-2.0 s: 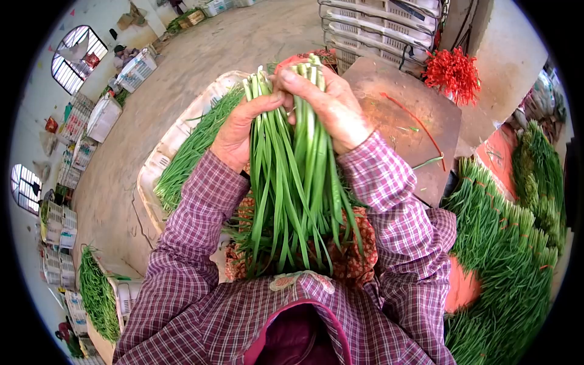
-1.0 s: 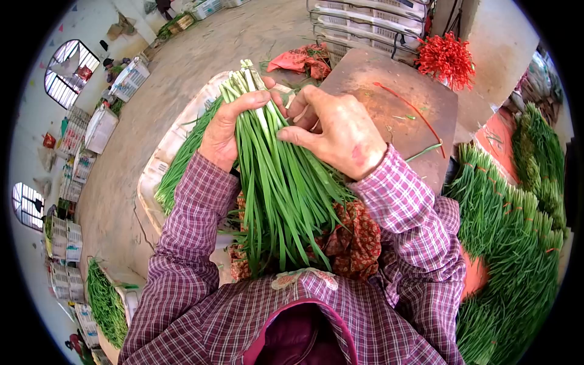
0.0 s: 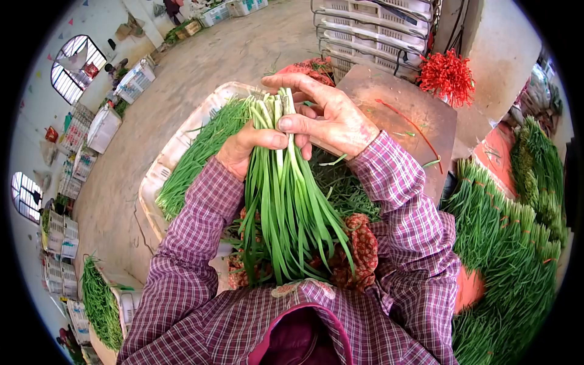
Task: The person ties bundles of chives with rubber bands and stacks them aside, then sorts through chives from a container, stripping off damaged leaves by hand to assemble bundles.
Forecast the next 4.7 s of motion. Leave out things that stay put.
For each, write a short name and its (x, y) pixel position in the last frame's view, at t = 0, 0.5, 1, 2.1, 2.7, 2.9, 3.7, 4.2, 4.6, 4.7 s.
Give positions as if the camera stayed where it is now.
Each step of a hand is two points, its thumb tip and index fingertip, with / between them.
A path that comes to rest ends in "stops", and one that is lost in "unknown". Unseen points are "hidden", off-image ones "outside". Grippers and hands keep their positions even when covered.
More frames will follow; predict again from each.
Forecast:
bunch of green chives: (285, 187) (290, 189) (278, 111) (262, 205) (258, 203) (252, 202) (251, 193) (254, 193) (251, 198) (259, 203)
left hand: (284, 137)/(309, 116) (299, 145)/(309, 136) outside (322, 250)/(321, 248) (324, 252)/(328, 244) (321, 251)/(327, 243) (332, 252)/(329, 245) (328, 252)/(328, 245) (324, 253)/(325, 247) (318, 257)/(321, 252)
right hand: (282, 127)/(269, 90) (288, 100)/(286, 94) (284, 97)/(306, 35) (357, 182)/(354, 174) (270, 177)/(273, 174) (264, 187)/(270, 183) (235, 211)/(239, 207) (232, 233)/(235, 230) (247, 219)/(248, 222) (282, 185)/(285, 180)

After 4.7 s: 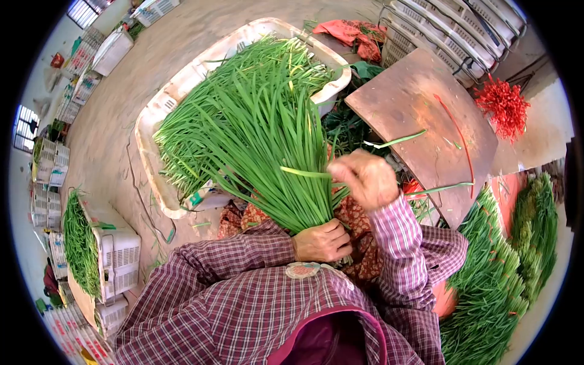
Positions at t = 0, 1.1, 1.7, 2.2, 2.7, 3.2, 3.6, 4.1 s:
bunch of green chives: (283, 169) (286, 172) (291, 172) (291, 174) (283, 173) (274, 172) stops
right hand: (331, 166)/(333, 158) (317, 139)/(319, 136) (336, 132)/(338, 134) (370, 140)/(367, 142) (338, 168)/(344, 162) (298, 167)/(295, 156) (304, 164)/(290, 151) (297, 167)/(286, 155)

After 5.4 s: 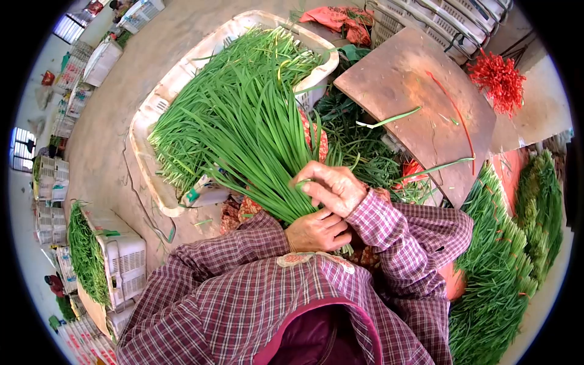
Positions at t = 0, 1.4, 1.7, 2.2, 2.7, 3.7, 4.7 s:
bunch of green chives: (266, 160) (273, 156) (274, 154) (272, 156) (274, 151) (276, 156) (283, 160)
right hand: (305, 185)/(300, 184) (285, 93)/(298, 89) (292, 92)/(294, 90) (298, 87)/(301, 80) (315, 85)/(321, 82) (366, 87)/(363, 88) (334, 165)/(333, 166)

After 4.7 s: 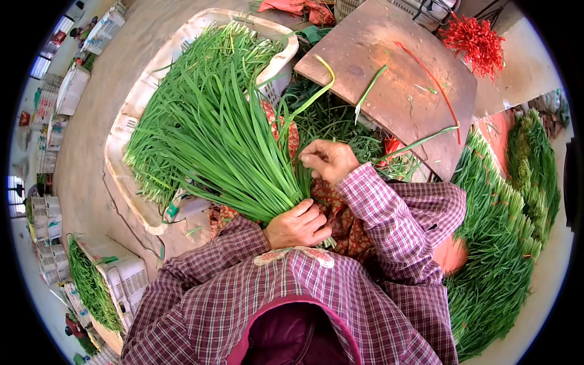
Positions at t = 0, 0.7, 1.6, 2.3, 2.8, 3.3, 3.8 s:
bunch of green chives: (251, 160) (251, 160) (245, 155) (246, 151) (248, 152) (241, 148) (205, 17)
left hand: (319, 226)/(321, 225) (318, 227)/(321, 225) (321, 231)/(319, 228) (329, 225)/(319, 228) (332, 226)/(322, 229) (326, 218)/(328, 215) unknown
right hand: (303, 157)/(303, 157) (298, 138)/(296, 143) (342, 121)/(344, 119) (207, 59)/(230, 53) (236, 32)/(241, 32) (263, 71)/(264, 38) (326, 137)/(324, 120)

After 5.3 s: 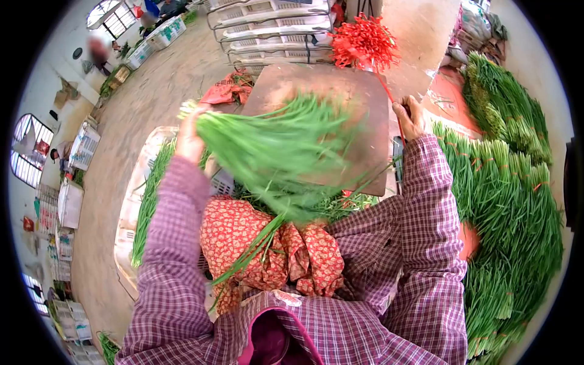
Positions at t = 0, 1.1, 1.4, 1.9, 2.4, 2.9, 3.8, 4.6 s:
bunch of green chives: (274, 146) (169, 107) (174, 108) (173, 108) (169, 142) (165, 152) (169, 130) outside
red tie band: (388, 94) (304, 140) stops
left hand: (204, 109)/(204, 104) (72, 99)/(79, 93) (75, 97)/(82, 92) (73, 100)/(79, 97) (63, 120)/(69, 121) (61, 124)/(65, 119) (69, 134)/(72, 130) outside
right hand: (396, 104)/(400, 104) (303, 174)/(307, 164) (270, 158)/(273, 152) (253, 154)/(258, 152) (290, 117)/(296, 116) (236, 128)/(249, 108) (298, 94)/(289, 99) (284, 16)/outside

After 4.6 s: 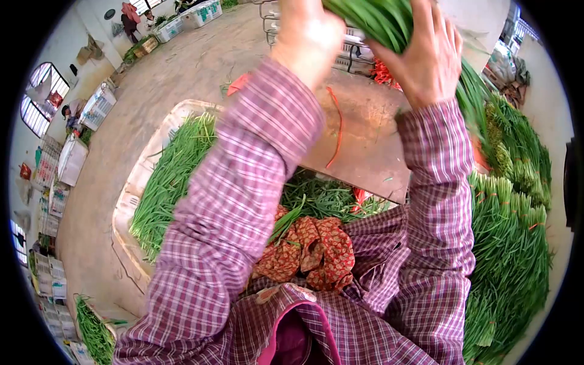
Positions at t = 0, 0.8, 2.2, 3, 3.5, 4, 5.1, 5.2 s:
bunch of green chives: (392, 23) (353, 123) (371, 132) stops
bunch of green chives: hidden hidden (146, 205) (132, 203) (142, 208) (144, 177) (228, 176) (241, 199)
left hand: outside (184, 188)/(184, 181) (136, 247)/(121, 253) (136, 245)/(121, 252) (141, 228)/(121, 220) (137, 217)/(128, 201) (87, 189)/(121, 117) (153, 192)/(215, 118)
right hand: (374, 33)/outside (353, 149)/(355, 105) (149, 220)/(138, 201) (137, 211)/(132, 195) (158, 216)/(136, 199) (147, 224)/(118, 203) (284, 102)/(274, 52) (297, 118)/(268, 60)

